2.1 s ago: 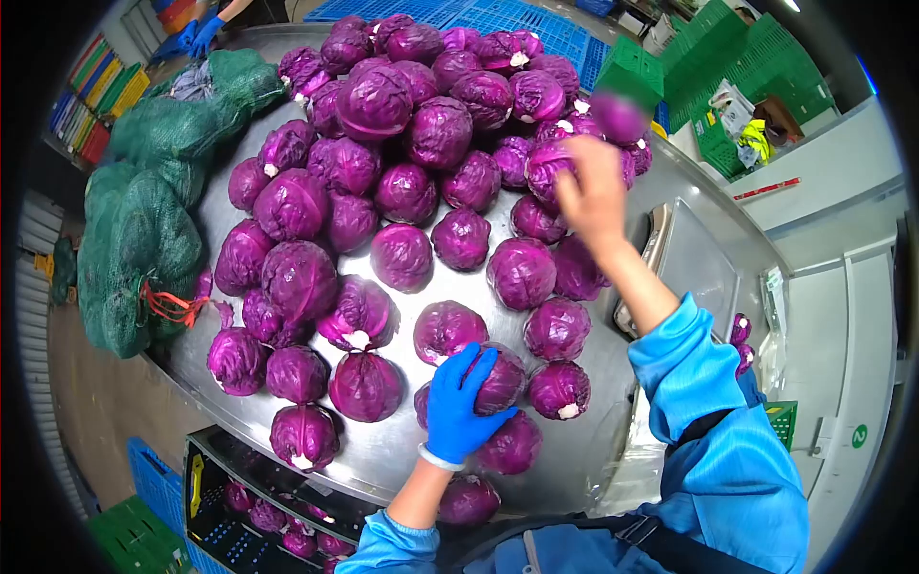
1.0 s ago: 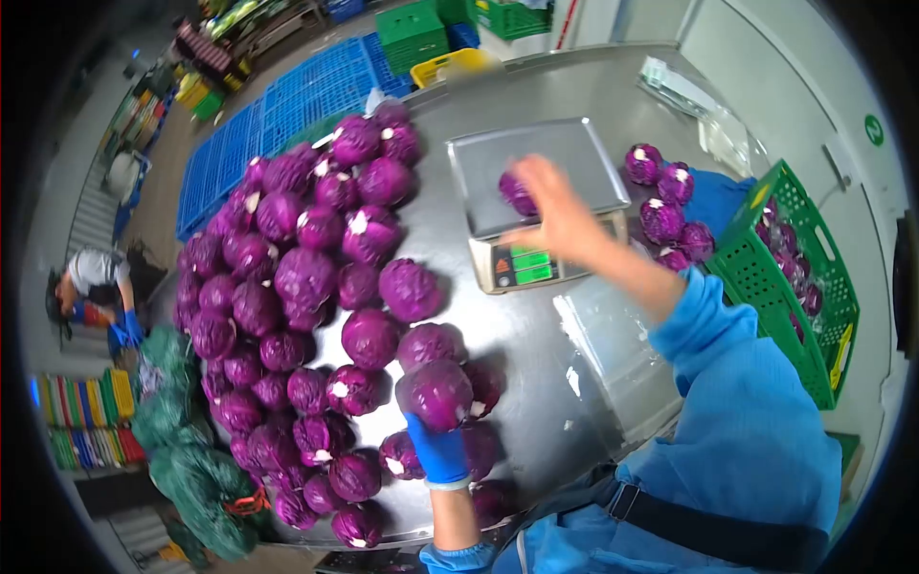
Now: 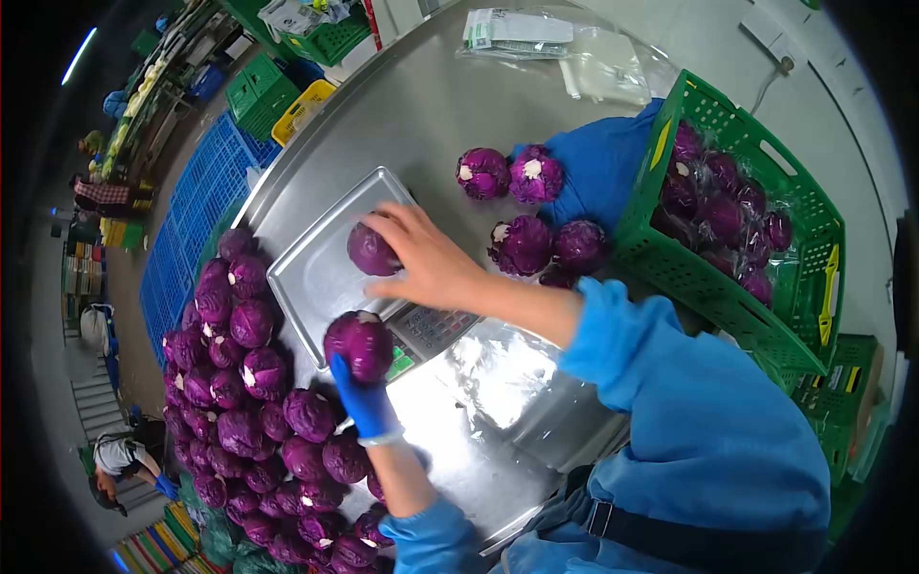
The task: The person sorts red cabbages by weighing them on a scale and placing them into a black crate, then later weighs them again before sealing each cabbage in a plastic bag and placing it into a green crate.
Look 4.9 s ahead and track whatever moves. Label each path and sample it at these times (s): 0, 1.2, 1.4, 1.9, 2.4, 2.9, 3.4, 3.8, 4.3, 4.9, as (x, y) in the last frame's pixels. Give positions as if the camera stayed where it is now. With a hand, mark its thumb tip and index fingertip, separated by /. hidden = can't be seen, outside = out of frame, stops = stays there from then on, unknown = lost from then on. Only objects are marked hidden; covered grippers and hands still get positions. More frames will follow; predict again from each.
red cabbage: (359, 346) (587, 222) (587, 222) hidden hidden hidden hidden hidden hidden hidden
red cabbage: (378, 245) (383, 240) (394, 248) (553, 186) hidden hidden hidden hidden hidden hidden
red cabbage with white stem: (379, 528) (379, 528) (379, 528) (379, 528) (373, 525) (302, 441) (342, 305) (333, 300) (464, 329) (434, 476)
red cabbage: (416, 520) (416, 520) (416, 520) (416, 520) (416, 520) (416, 520) (410, 528) (349, 490) (299, 339) (285, 339)
left hand: (337, 349)/(345, 321) (477, 474)/(471, 463) (475, 489)/(471, 478) (463, 507)/(457, 494) (370, 526)/(363, 530) (382, 547)/(353, 540) (422, 538)/(392, 528) (359, 515)/(338, 487) (330, 337)/(270, 332) (397, 478)/(420, 447)
right hand: (381, 296)/(364, 228) (390, 262)/(376, 201) (394, 265)/(391, 208) (539, 191)/(557, 148) (393, 534)/(359, 527) (321, 462)/(290, 409) (336, 296)/(347, 220) (347, 325)/(337, 255) (497, 340)/(482, 270) (398, 438)/(354, 370)

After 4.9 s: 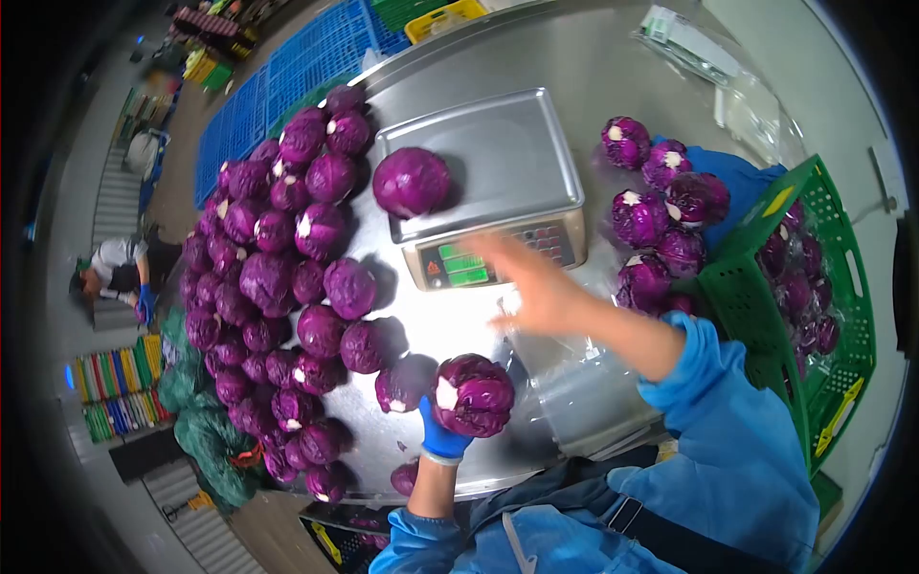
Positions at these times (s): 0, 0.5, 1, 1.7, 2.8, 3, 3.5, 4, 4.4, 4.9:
red cabbage with white stem: (472, 395) (469, 474) (476, 514) (441, 467) (374, 437) stops
red cabbage: (411, 182) (399, 240) (459, 375) stops
red cabbage: (406, 479) (406, 479) (406, 479) (420, 215) (450, 175) (459, 180) (553, 258) (645, 345) (586, 400) (407, 559)
red cabbage: (312, 280) (312, 280) (312, 280) (312, 280) (309, 280) (300, 283) (435, 189) (452, 193) (443, 379) outside
left hand: (425, 385)/(462, 362) (436, 472)/(457, 451) (435, 515)/(462, 488) (424, 474)/(417, 456) (311, 267)/(302, 286) (292, 274)/(290, 279) (446, 206)/(401, 153) (473, 187)/(400, 146) (391, 392)/(407, 354) outside/(403, 573)
right hand: (480, 335)/(466, 246) (408, 267)/(400, 197) (429, 471)/(391, 469) (416, 250)/(413, 193) (473, 284)/(476, 240) (462, 210)/(472, 149) (593, 259)/(566, 237) (686, 349)/(646, 322) (630, 379)/(570, 369) (407, 549)/(405, 536)

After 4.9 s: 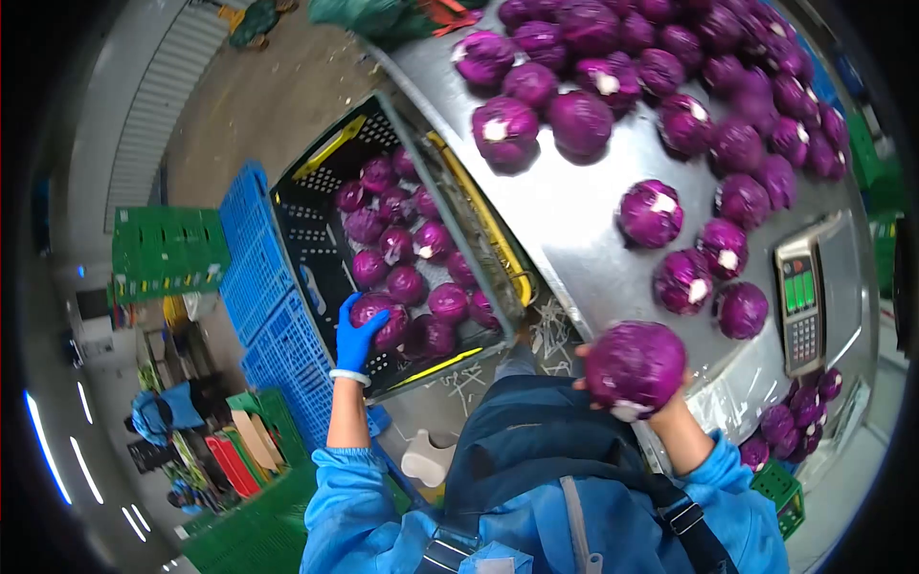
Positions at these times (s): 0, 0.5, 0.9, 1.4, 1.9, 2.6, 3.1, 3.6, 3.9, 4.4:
red cabbage: (635, 369) (433, 287) (450, 280) hidden hidden hidden hidden hidden hidden hidden
red cabbage: (379, 321) (414, 285) (414, 284) hidden hidden hidden hidden hidden hidden hidden
red cabbage with white stem: hidden hidden hidden hidden hidden outside (851, 237) (848, 281) (852, 288) (852, 288)
red cabbage: hidden hidden hidden hidden hidden hidden (745, 53) (776, 89) (809, 101) (868, 365)
left hand: (392, 314)/(367, 292) (430, 294)/(410, 261) (419, 285)/(405, 262) (552, 247)/(553, 230) (620, 25)/outside (625, 10)/outside outside (788, 102)/(810, 94) (813, 123)/(816, 85) (821, 215)/(824, 181)
right hand: (690, 373)/(607, 326) (425, 286)/(455, 271) (440, 315)/(431, 295) (686, 356)/(687, 343) (719, 327)/(723, 308) outside (846, 230)/(871, 206) (849, 281)/(872, 262) (829, 254)/(844, 239) (868, 369)/(871, 365)

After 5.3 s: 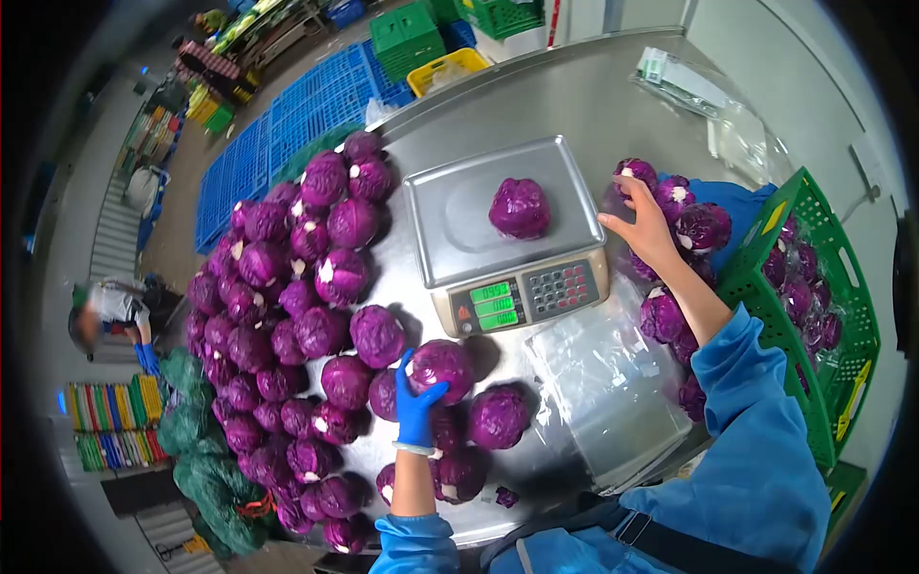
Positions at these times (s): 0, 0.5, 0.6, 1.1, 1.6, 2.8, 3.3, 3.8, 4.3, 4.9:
red cabbage with white stem: (439, 372) (459, 381) (459, 385) (447, 389) stops
red cabbage: (520, 208) (539, 207) (529, 209) (645, 191) hidden hidden hidden hidden hidden hidden
red cabbage: (298, 418) (298, 418) (298, 418) (298, 418) (298, 418) (463, 244) (468, 233) (453, 219) (448, 482) outside
red cabbage: hidden hidden hidden hidden (232, 449) (212, 406) (217, 371) (265, 502) outside outside
left hand: (446, 385)/(410, 352) (481, 392)/(426, 367) (480, 398)/(427, 370) (456, 460)/(420, 442) (340, 456)/(306, 452) (221, 396)/(192, 390) (214, 369)/(209, 361) (254, 525)/(249, 495) outside outside
right hand: (603, 213)/(618, 177) (541, 221)/(550, 167) (526, 242)/(529, 182) (653, 220)/(656, 163) (619, 254)/(608, 209) (455, 268)/(461, 198) (534, 234)/(562, 187) (447, 249)/(455, 188) (454, 487)/(434, 468) outside

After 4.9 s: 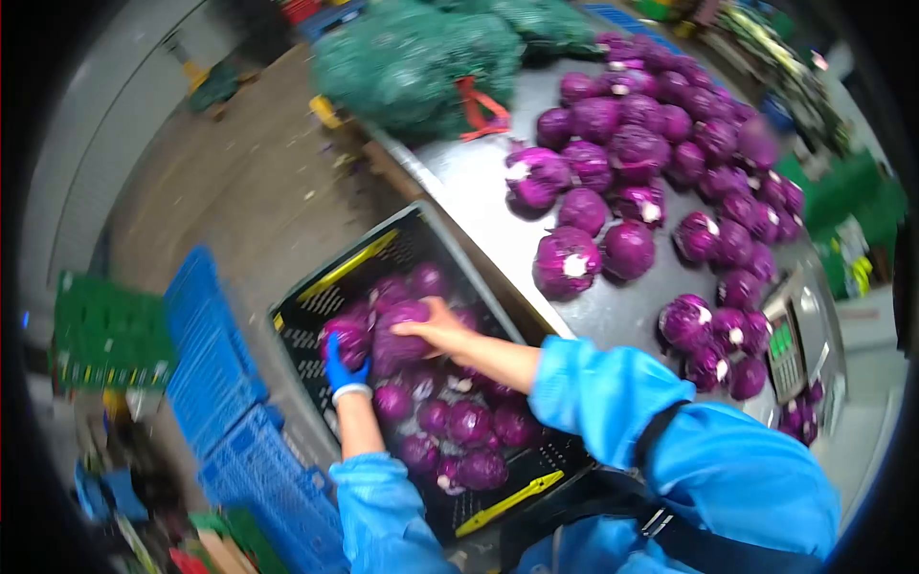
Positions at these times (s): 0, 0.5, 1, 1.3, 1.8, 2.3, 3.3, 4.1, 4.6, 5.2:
red cabbage: (405, 333) (385, 351) hidden hidden hidden hidden hidden hidden hidden hidden
red cabbage: (638, 152) (638, 152) (638, 152) (638, 152) (641, 152) (669, 192) (625, 335) (411, 297) hidden hidden
red cabbage: hidden (640, 117) (640, 117) (640, 117) (640, 117) (655, 129) hidden hidden hidden hidden
small red cabbage: (582, 211) (582, 211) (582, 211) (582, 211) (582, 211) (582, 211) (582, 211) (695, 223) (820, 326) (836, 323)
red cabbage: hidden hidden hidden hidden hidden hidden hidden hidden (679, 149) (690, 126)
left hand: (330, 337)/(341, 330) (314, 351)/(325, 342) (344, 337)/(329, 333) (585, 196)/(559, 166) (663, 174)/(646, 123) (687, 221)/(692, 173) (607, 311)/(606, 296) (435, 299)/(403, 270) (579, 191)/(561, 152) (683, 139)/(689, 110)
right hand: (396, 330)/(418, 305) (374, 343)/(377, 296) (674, 386)/(668, 375) (737, 393)/(734, 384) (699, 196)/(704, 168) (658, 142)/(673, 110) (626, 214)/(620, 195) (706, 231)/(708, 208) (814, 326)/(835, 317) (812, 364)/(821, 348)

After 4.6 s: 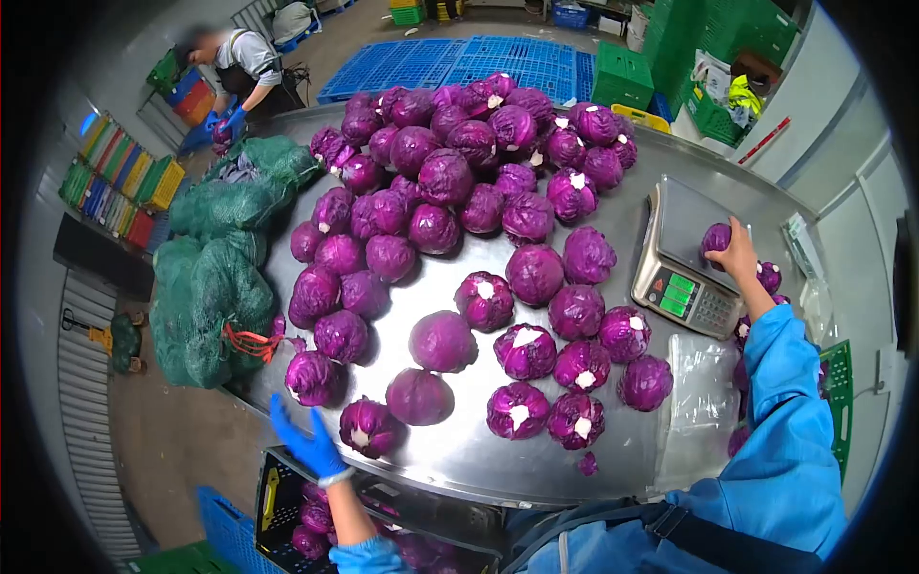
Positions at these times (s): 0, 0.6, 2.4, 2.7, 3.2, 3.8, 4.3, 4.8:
small red cabbage: (718, 244) (735, 234) hidden hidden hidden hidden hidden hidden
red cabbage: (389, 257) (401, 199) (610, 286) (486, 411) (488, 463) (488, 456) (485, 435) (496, 428)
red cabbage: hidden hidden hidden hidden (483, 149) (475, 285) (483, 251) (483, 251)
red cabbage with white stem: (596, 123) (596, 123) (596, 123) (596, 123) (596, 123) (596, 123) (598, 129) (618, 136)
left hand: (313, 412)/(277, 401) (407, 216)/(392, 179) (629, 303)/(633, 270) (517, 398)/(495, 382) (503, 446)/(483, 431) (518, 446)/(494, 425) (516, 407)/(492, 395) (522, 400)/(495, 389)
right hand: (708, 254)/(732, 217) (725, 313)/(725, 291) (687, 263)/(689, 224) (521, 172)/(505, 130) (493, 166)/(476, 125) (499, 294)/(476, 242) (578, 142)/(590, 107) (615, 148)/(631, 113)

